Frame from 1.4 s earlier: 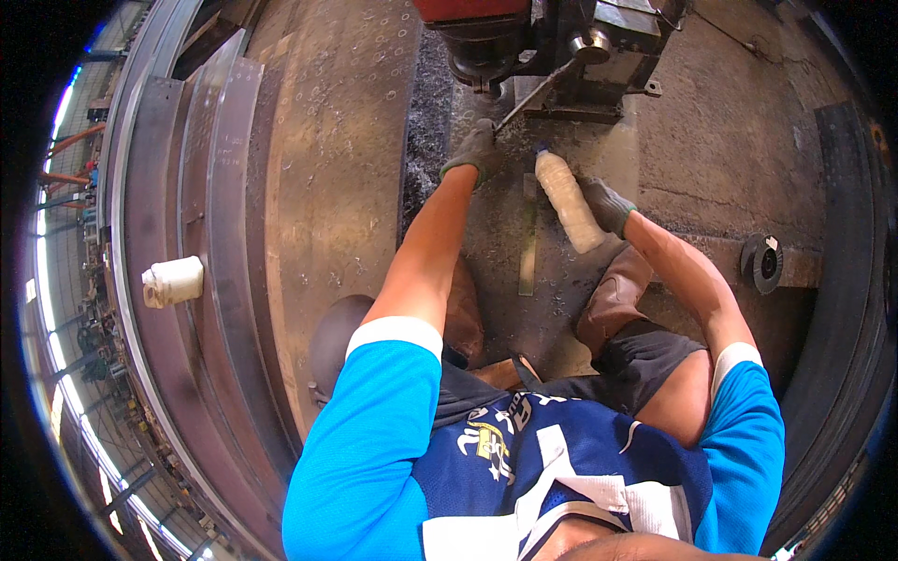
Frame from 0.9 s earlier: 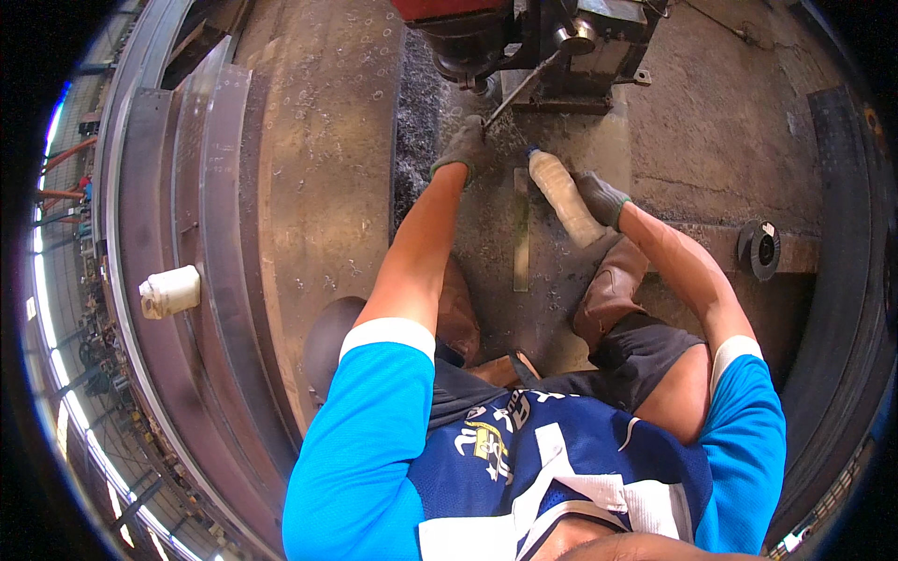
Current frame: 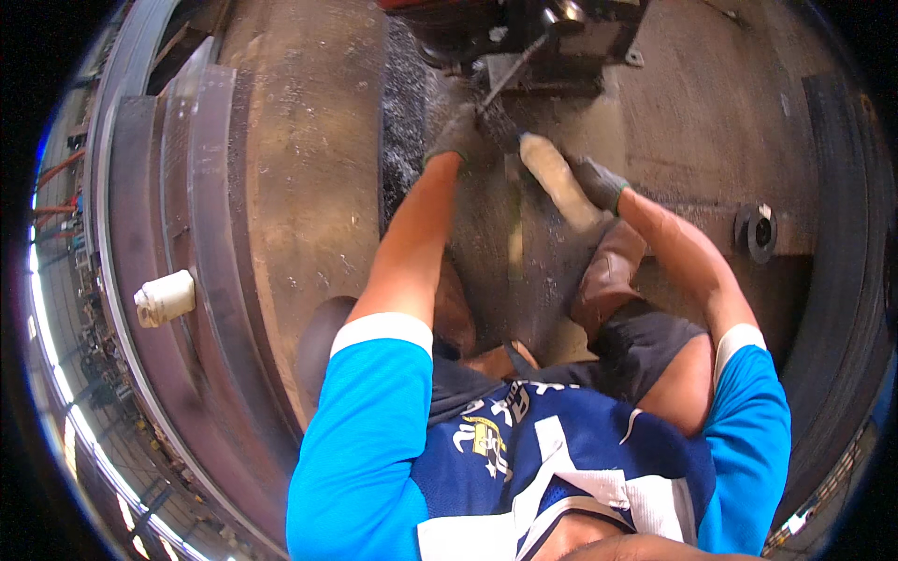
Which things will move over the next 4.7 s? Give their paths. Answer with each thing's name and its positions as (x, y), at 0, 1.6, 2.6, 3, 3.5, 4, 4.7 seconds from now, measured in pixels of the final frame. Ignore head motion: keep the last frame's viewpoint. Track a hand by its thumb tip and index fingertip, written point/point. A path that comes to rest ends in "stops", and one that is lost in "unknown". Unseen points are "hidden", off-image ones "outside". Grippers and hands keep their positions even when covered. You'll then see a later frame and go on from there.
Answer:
plastic bottle with blue cap: (557, 182) (609, 227) stops
flat green metal strip: (514, 217) (514, 217) (514, 217) (514, 217) (508, 197) (544, 245) (489, 190)
red and black magnetic drill press with feed handles: (522, 28) (503, 7) hidden hidden (533, 90) (533, 75) (534, 58)
right hand: (563, 172)/(559, 168) (684, 61)/(684, 51) (711, 64)/(712, 60) unknown

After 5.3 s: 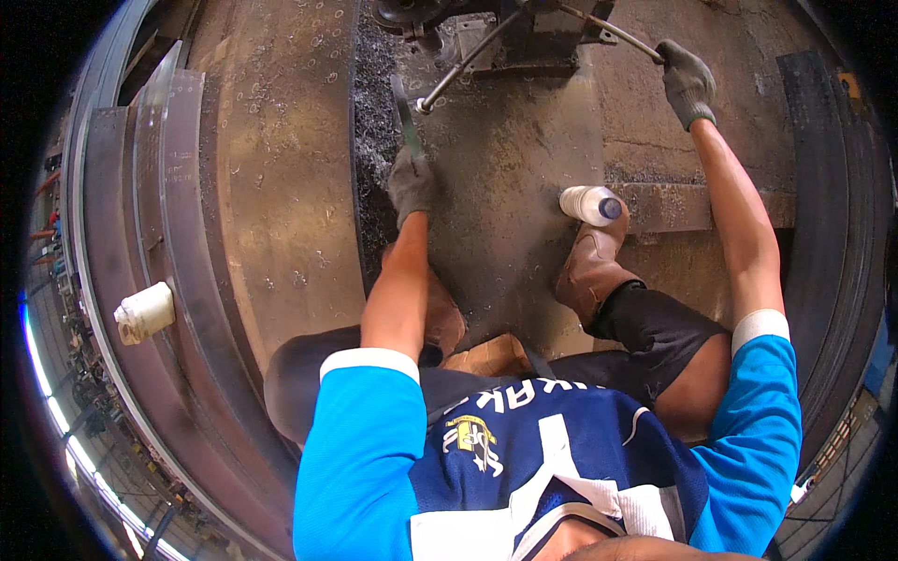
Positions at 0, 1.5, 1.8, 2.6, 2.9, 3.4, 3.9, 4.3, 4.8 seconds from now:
flat green metal strip: (408, 126) (398, 78) hidden hidden hidden (427, 132) (395, 118) (408, 125) (441, 127)
red and black magnetic drill press with feed handles: (491, 22) (518, 20) (523, 14) (521, 12) (514, 13) (498, 12) (480, 8) stops
left hand: (417, 153)/(410, 149) (416, 105)/(415, 101) (429, 128)/(430, 119) (403, 113)/(399, 113) (423, 108)/(423, 96) (416, 154)/(415, 149) (411, 148)/(407, 150) (412, 142)/(418, 138) (424, 150)/(425, 151)
right hand: (666, 56)/(662, 51) (643, 71)/(636, 70) (643, 70)/(638, 71) (640, 70)/(637, 69) (639, 71)/(636, 71) (638, 70)/(632, 67) (635, 70)/(630, 66) stops

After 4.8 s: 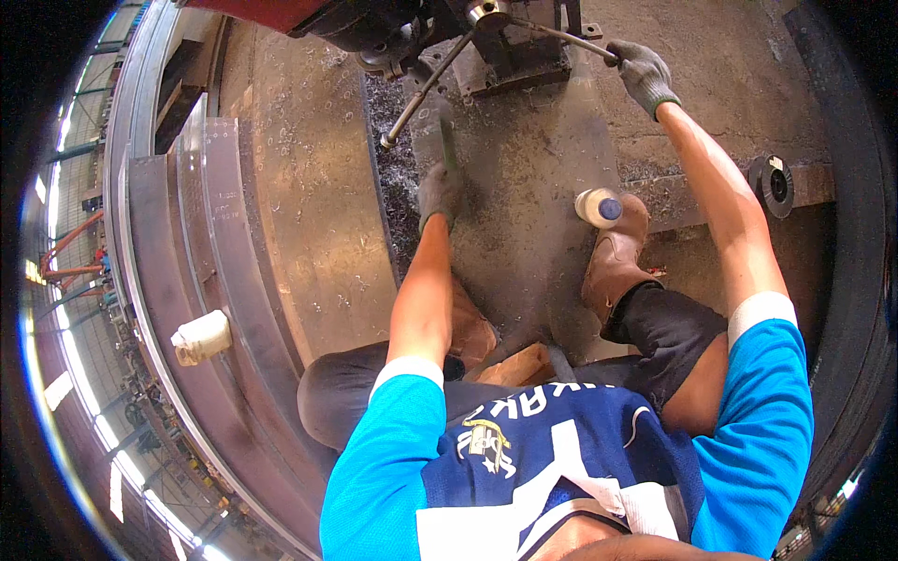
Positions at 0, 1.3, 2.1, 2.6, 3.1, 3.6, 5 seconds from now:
flat green metal strip: (449, 151) (516, 224) stops
red and black magnetic drill press with feed handles: (456, 31) (462, 30) (450, 53) (441, 64) (432, 78) (452, 85) (417, 83)
right hand: (622, 59)/(613, 55) (656, 74)/(664, 73) outside (641, 33)/(639, 31) (640, 10)/(642, 5) (585, 20)/(574, 12) (614, 60)/(613, 56)

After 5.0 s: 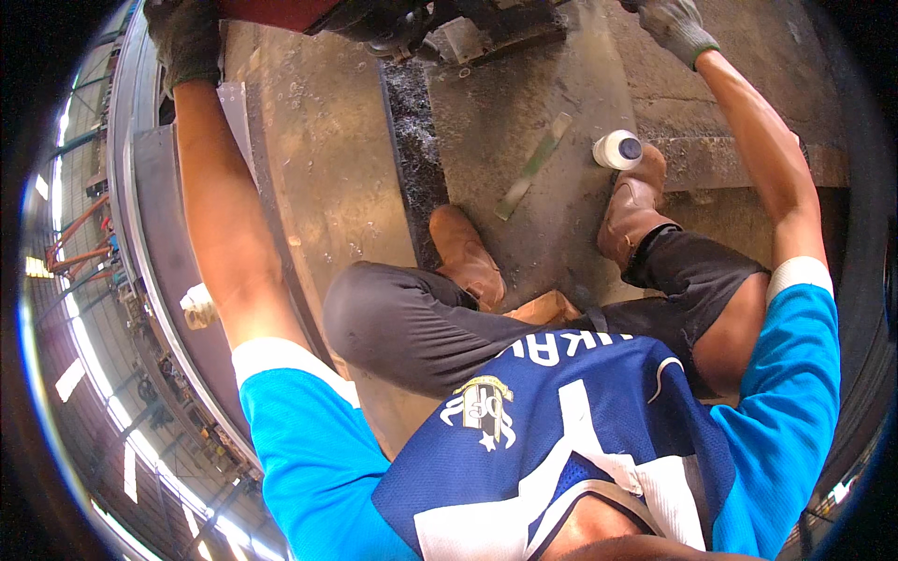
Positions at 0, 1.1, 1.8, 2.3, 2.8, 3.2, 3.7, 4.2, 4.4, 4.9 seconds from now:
plastic bottle with blue cap: (617, 150) (617, 150) (617, 150) (617, 150) (617, 150) (617, 150) (629, 142) (618, 147) (591, 139) (531, 148)
red and black magnetic drill press with feed handles: (435, 20) (429, 26) outside (447, 2) (441, 7) (425, 19) outside outside outside outside
right hand: (632, 11)/(631, 7) (640, 4)/(639, 2) (643, 1)/outside outside outside (216, 25)/(206, 35) (287, 80)/(276, 85) (279, 101)/(280, 92) (275, 90)/(279, 84) (279, 95)/(274, 96)

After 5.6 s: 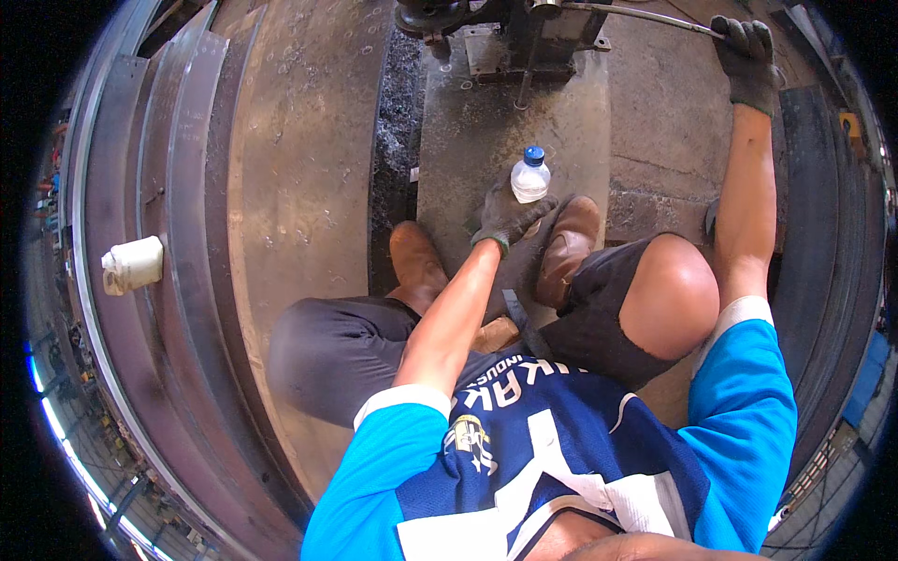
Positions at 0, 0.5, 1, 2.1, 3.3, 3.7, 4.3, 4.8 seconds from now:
plastic bottle with blue cap: (529, 189) (527, 189) (480, 169) (488, 184) (540, 226) stops
red and black magnetic drill press with feed handles: (508, 31) (506, 27) (504, 29) (511, 31) (512, 50) (516, 44) stops
left hand: (552, 204)/(526, 173) (550, 193)/(522, 176) (494, 146)/(483, 149) (507, 172)/(484, 159) (535, 241)/(536, 208) (449, 148)/(433, 119) (454, 99)/(434, 74) (451, 149)/(412, 124)

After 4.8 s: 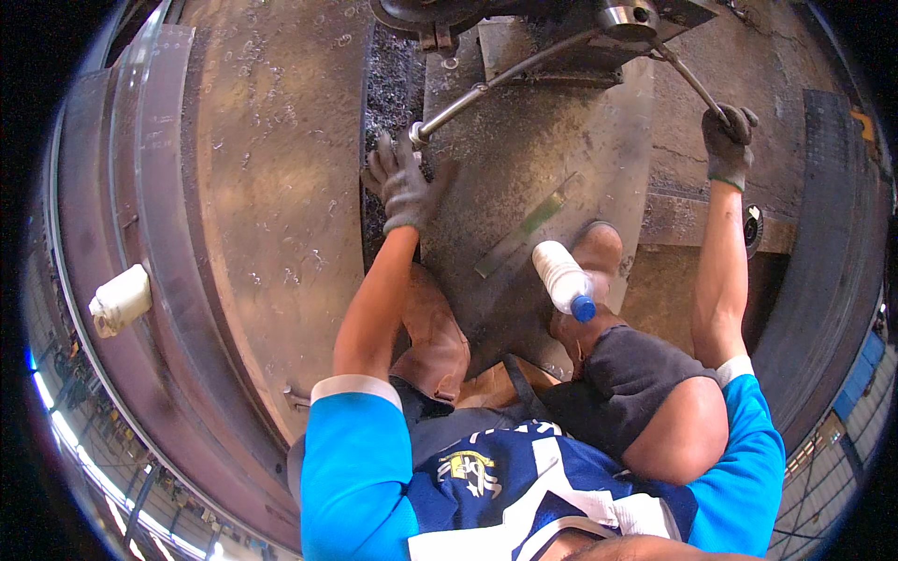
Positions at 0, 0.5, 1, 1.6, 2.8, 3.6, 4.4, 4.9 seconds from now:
red and black magnetic drill press with feed handles: (547, 28) (541, 23) (541, 30) (551, 30) (534, 38) (533, 27) (562, 18) (604, 41)
left hand: (456, 165)/(407, 133) (732, 217)/(764, 171) (801, 116)/(801, 98) unknown
right hand: (750, 116)/(757, 130) (788, 106)/(800, 122) (704, 40)/(690, 35) (670, 60)/(653, 48) (733, 89)/(726, 73) (733, 98)/(720, 76) outside unknown

